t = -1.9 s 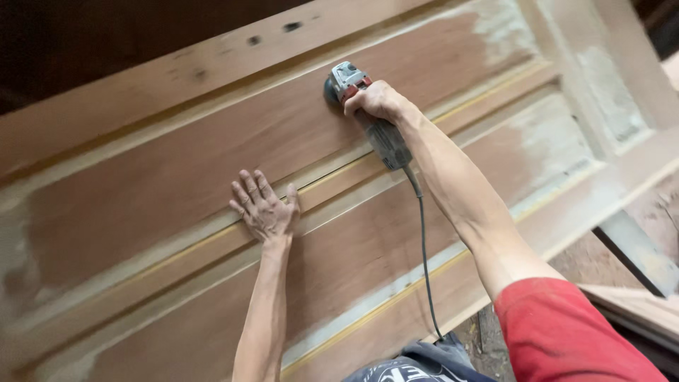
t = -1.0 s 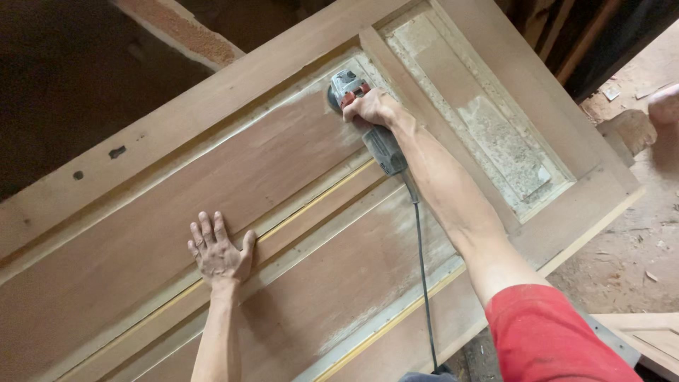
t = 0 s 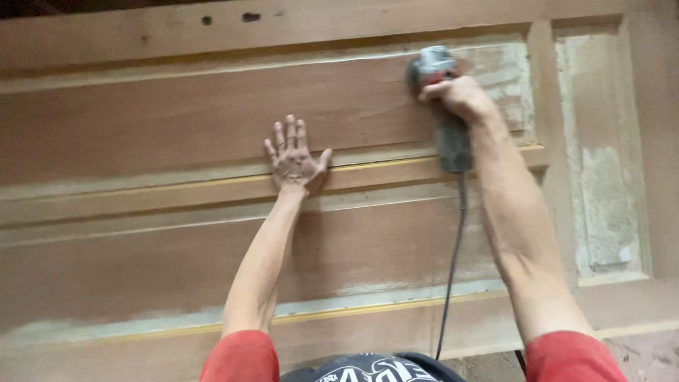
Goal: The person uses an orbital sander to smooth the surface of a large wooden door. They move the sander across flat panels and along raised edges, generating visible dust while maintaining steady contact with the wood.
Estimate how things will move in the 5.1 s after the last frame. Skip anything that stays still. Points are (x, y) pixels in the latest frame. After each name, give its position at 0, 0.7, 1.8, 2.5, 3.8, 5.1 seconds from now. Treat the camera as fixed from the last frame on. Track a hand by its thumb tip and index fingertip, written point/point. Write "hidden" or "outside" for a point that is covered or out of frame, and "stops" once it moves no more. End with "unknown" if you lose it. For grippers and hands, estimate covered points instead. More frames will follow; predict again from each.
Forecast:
grey and red corded sander: (446, 108) (343, 156) (373, 138) (463, 228) (464, 192) (452, 250)
left hand: (330, 150)/(298, 118) (273, 160)/(255, 145) (284, 146)/(264, 131) (357, 198)/(344, 167) (365, 192)/(361, 157) (367, 197)/(356, 161)
right hand: (426, 100)/(437, 97) (321, 154)/(333, 146) (356, 138)/(369, 135) (452, 210)/(457, 212) (443, 180)/(451, 177) (435, 236)/(450, 229)

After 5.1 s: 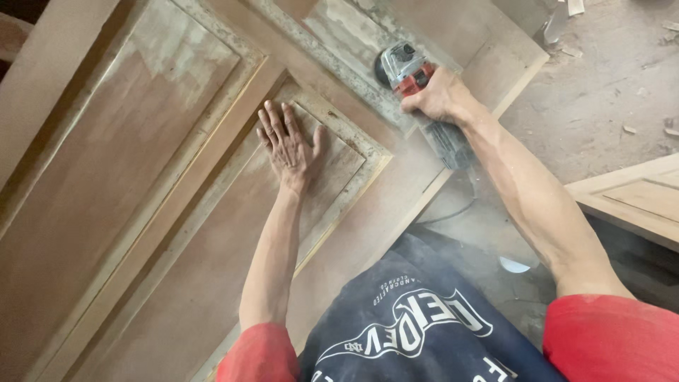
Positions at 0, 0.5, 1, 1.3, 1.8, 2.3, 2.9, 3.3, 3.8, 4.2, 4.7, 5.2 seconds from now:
grey and red corded sander: (429, 105) (439, 118) (449, 123) (451, 121) (411, 105) (417, 74) (421, 73) (381, 15) (409, 44) (454, 90) (427, 52) outside
left hand: (318, 125)/(278, 101) (319, 125)/(280, 98) (321, 127)/(284, 100) (322, 125)/(284, 97) (319, 121)/(282, 94) (320, 119)/(284, 90) (323, 115)/(286, 84) (323, 110)/(288, 78) (324, 110)/(289, 79) (328, 109)/(294, 77) (330, 101)/(293, 69) (333, 73)/(285, 39)
right hand: (404, 106)/(413, 86) (417, 115)/(420, 97) (430, 119)/(428, 103) (425, 122)/(426, 108) (390, 108)/(395, 88) (394, 72)/(405, 68) (397, 68)/(407, 64) (353, 8)/outside (383, 39)/(388, 23) (432, 86)/(438, 76) (404, 43)/(408, 34) outside

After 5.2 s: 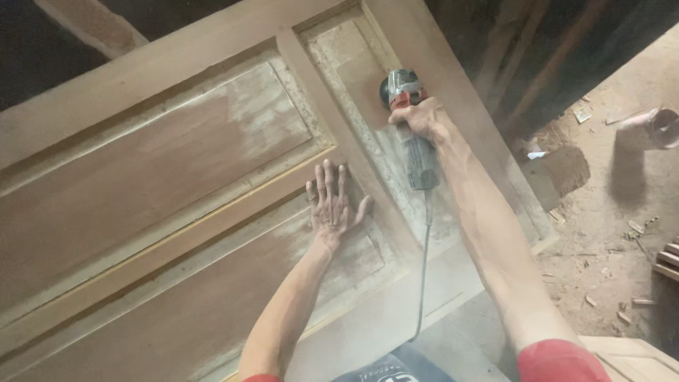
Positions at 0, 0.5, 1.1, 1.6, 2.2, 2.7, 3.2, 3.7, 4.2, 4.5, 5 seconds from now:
grey and red corded sander: (413, 128) (402, 71) (387, 55) (387, 42) (388, 44) (401, 52) (390, 73) (404, 48) (435, 124) (433, 115) (405, 47)
left hand: (367, 197)/(339, 164) (372, 187)/(345, 157) (361, 169)/(331, 147) (360, 156)/(331, 137) (361, 156)/(332, 136) (362, 154)/(332, 136) (362, 153)/(332, 134) (364, 153)/(334, 133) (363, 152)/(333, 133) (366, 151)/(335, 131) (369, 148)/(339, 129)
right hand: (395, 120)/(406, 113) (381, 65)/(391, 60) (360, 53)/(360, 49) (365, 42)/(373, 39) (362, 38)/(373, 35) (376, 50)/(382, 46) (367, 65)/(373, 41) (383, 43)/(395, 39) (414, 117)/(418, 107) (409, 107)/(416, 97) (381, 40)/(390, 37)

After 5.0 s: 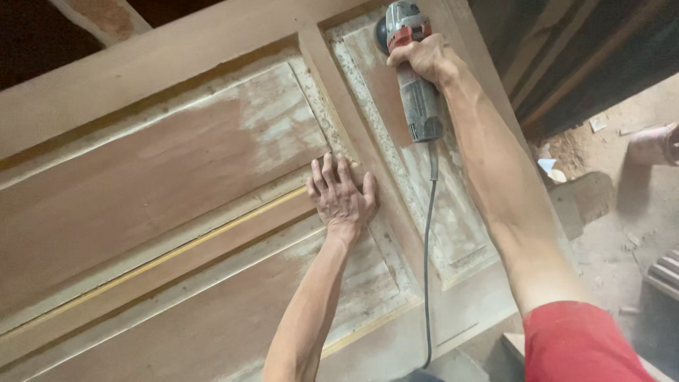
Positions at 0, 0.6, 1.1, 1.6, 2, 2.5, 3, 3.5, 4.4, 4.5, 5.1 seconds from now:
grey and red corded sander: (415, 71) (467, 221) (474, 212) (430, 117) (414, 82) (446, 211) (436, 189) (457, 232) (510, 288) (515, 294) (508, 294)
left hand: (370, 175)/(338, 153) (366, 187)/(337, 168) (364, 185)/(334, 167) (366, 184)/(335, 164) (367, 184)/(336, 163) (360, 186)/(328, 168) (361, 190)/(329, 171) (360, 188)/(326, 172) (374, 186)/(344, 172) (373, 186)/(342, 172) (389, 190)/(362, 172)
right hand: (391, 61)/(399, 57) (447, 216)/(453, 204) (452, 208)/(456, 199) (407, 112)/(419, 107) (388, 75)/(400, 70) (422, 211)/(425, 198) (413, 191)/(419, 183) (435, 234)/(438, 218) (490, 286)/(493, 273) (490, 291)/(494, 276) (493, 287)/(504, 286)

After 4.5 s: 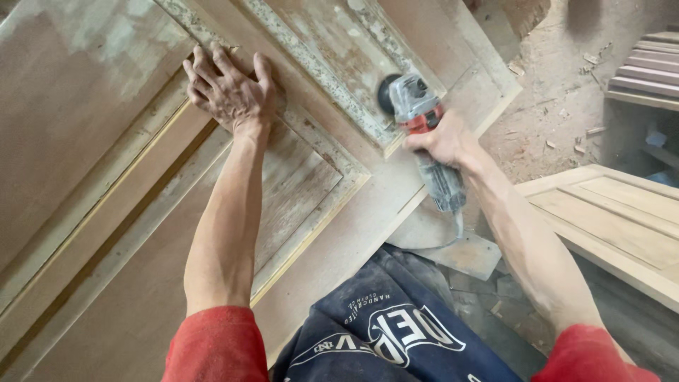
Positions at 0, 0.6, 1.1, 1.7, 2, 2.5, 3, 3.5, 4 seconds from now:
grey and red corded sander: (430, 142) (426, 144) (494, 158) (530, 171) (505, 179) (525, 176) (599, 62) outside outside
left hand: (258, 56)/(214, 45) (277, 57)/(237, 39) (280, 55)/(241, 38) (342, 119)/(308, 96) (348, 151)/(311, 129) (443, 193)/(420, 176) (648, 109)/(592, 94) outside outside
right hand: (403, 145)/(410, 130) (407, 141)/(422, 138) (523, 134)/(482, 126) (589, 148)/(525, 127) (557, 149)/(488, 147) (558, 133)/(505, 154) (623, 9)/(572, 35) outside outside

